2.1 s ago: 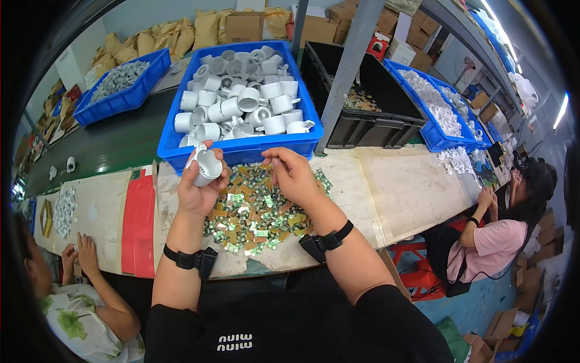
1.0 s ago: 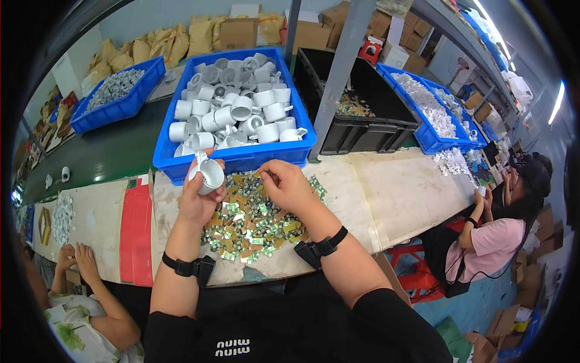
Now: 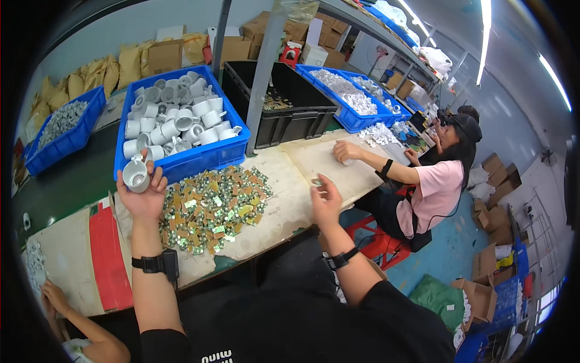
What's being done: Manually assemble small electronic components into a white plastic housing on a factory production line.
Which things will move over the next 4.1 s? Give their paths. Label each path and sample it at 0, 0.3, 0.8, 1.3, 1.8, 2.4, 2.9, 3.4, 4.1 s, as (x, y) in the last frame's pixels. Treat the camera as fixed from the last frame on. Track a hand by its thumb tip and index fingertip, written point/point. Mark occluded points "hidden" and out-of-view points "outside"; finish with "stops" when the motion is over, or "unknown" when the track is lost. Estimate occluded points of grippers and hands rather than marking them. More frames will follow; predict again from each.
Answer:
white plastic housing: (136, 175) (141, 177) (166, 172) (181, 172) (198, 172) (194, 184) (193, 198) (190, 193) hidden
small wired motor insert: hidden (346, 159) (337, 158) (213, 169) (218, 174) hidden hidden hidden hidden
small green circuit board: (316, 181) (351, 179) (349, 149) (224, 154) (224, 163) (220, 170) (217, 175) (217, 180) (215, 191)
left hand: (119, 168)/(148, 147) (127, 167)/(154, 149) (169, 167)/(176, 150) (204, 187)/(194, 160) (214, 196)/(206, 167) (211, 191)/(201, 160) (195, 185)/(206, 180) (207, 187)/(209, 183) (207, 194)/(206, 192)
right hand: (312, 187)/(318, 175) (340, 185)/(353, 173) (339, 149)/(350, 143) (223, 174)/(222, 145) (223, 186)/(221, 154) (216, 196)/(209, 166) (224, 178)/(217, 168) (222, 179)/(219, 176) (219, 189)/(223, 191)

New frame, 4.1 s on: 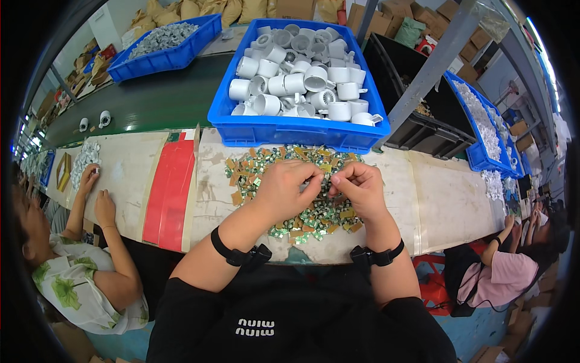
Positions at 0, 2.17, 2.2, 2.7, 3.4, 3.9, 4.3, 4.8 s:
white plastic housing: hidden hidden hidden (263, 86) (255, 132) (227, 103) (251, 110) (261, 116)
left hand: (317, 178)/(316, 176) (290, 105)/(277, 105) (287, 105)/(275, 106) (258, 93)/(255, 80) (247, 116)/(240, 111) (206, 104)/(223, 93) (263, 121)/(238, 99) (270, 128)/(257, 100)
right hand: (333, 178)/(336, 181) (350, 154)/(351, 165) (347, 154)/(347, 164) (344, 153)/(346, 167) (360, 150)/(357, 165) (357, 152)/(353, 165) (340, 162)/(342, 160) (339, 165)/(341, 158)

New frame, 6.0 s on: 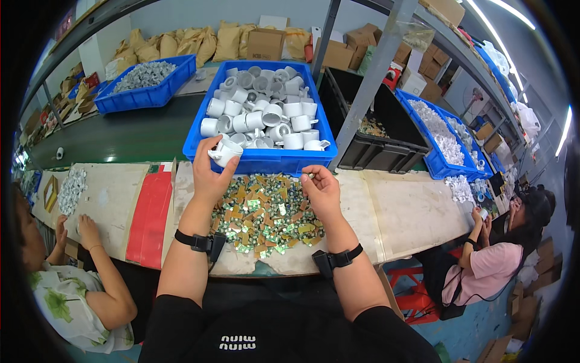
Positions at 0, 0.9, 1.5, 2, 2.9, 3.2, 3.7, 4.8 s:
white plastic housing: (225, 152) (217, 149) (236, 155) (260, 164) (283, 183) (283, 188) (263, 211) hidden
small wired motor insert: hidden (436, 206) (418, 209) (394, 177) (286, 177) hidden hidden hidden
small green circuit board: (310, 175) (298, 175) hidden hidden (300, 168) (299, 172) (272, 179) (287, 187)
left hand: (236, 158)/(222, 138) (223, 153)/(205, 138) (242, 161)/(224, 141) (267, 178)/(246, 144) (284, 203)/(283, 169) (287, 207)/(288, 174) (262, 192)/(266, 166) (274, 191)/(276, 187)
right hand: (305, 173)/(302, 170) (296, 175)/(293, 171) (404, 208)/(428, 201) (390, 183)/(402, 167) (293, 198)/(298, 162) (293, 201)/(295, 166) (275, 210)/(272, 179) (294, 187)/(292, 185)

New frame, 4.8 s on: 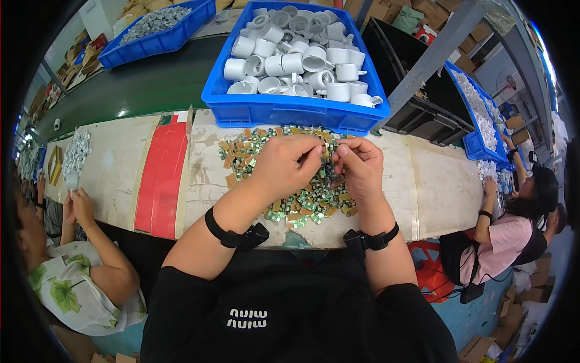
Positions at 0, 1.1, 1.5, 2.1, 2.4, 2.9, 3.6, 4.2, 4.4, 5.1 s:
white plastic housing: hidden hidden hidden hidden hidden hidden hidden (168, 178) (161, 171) (140, 151)
small green circuit board: (332, 147) (330, 154) (326, 156) (338, 163) (340, 163) (335, 163) hidden hidden hidden hidden
left hand: (317, 151)/(320, 147) (318, 156)/(317, 156) (315, 156)/(314, 155) (320, 167)/(320, 166) (323, 167)/(326, 165) (321, 168)/(316, 169) (265, 143)/(262, 140) (204, 195)/(183, 167) (189, 164)/(167, 140) (300, 71)/(301, 54)
right hand: (339, 147)/(337, 145) (333, 155)/(338, 158) (329, 156)/(335, 159) (335, 167)/(343, 170) (338, 168)/(345, 171) (332, 168)/(341, 173) (369, 131)/(357, 139) (349, 126)/(347, 138) (341, 129)/(339, 141) (367, 121)/(362, 129)

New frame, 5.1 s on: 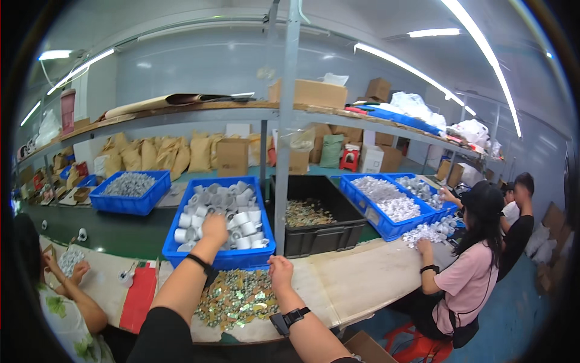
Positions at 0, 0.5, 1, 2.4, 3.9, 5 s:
white plastic housing: hidden (197, 257) (210, 259) (192, 246) stops
left hand: (223, 232)/(222, 220) (197, 250)/(204, 252) (206, 262)/(203, 246) (199, 253)/(185, 239) stops
right hand: (272, 255)/(270, 262) (274, 256)/(272, 261) (254, 275)/(255, 273) (254, 278)/(256, 273) (266, 255)/(266, 250) (271, 257)/(269, 252)

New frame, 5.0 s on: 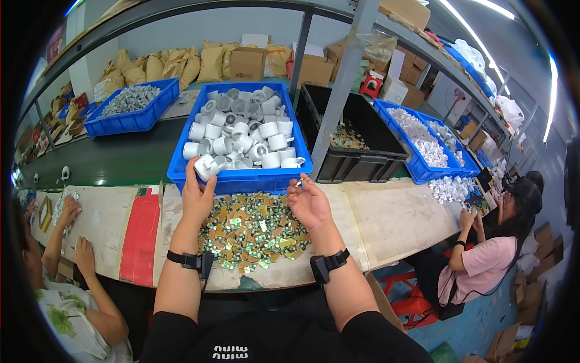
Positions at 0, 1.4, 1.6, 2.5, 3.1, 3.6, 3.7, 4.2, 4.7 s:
white plastic housing: (207, 167) (210, 167) (210, 167) (211, 169) (209, 174) (208, 177) (209, 178) (215, 183) (216, 182)
small green circuit board: (300, 182) (289, 188) (288, 192) (301, 186) (308, 187) hidden hidden hidden hidden
left hand: (214, 176)/(197, 157) (217, 176)/(200, 158) (217, 176)/(201, 159) (219, 176)/(205, 160) (215, 180)/(201, 167) (215, 185)/(200, 165) (215, 187)/(203, 166) (218, 193)/(213, 171) (225, 192)/(213, 170)
right hand: (303, 182)/(300, 174) (294, 184)/(290, 183) (292, 184)/(290, 184) (306, 180)/(301, 183) (314, 180)/(307, 185) (318, 180)/(311, 185) (319, 180)/(311, 185) (319, 183)/(311, 186) (393, 212)/(414, 202)

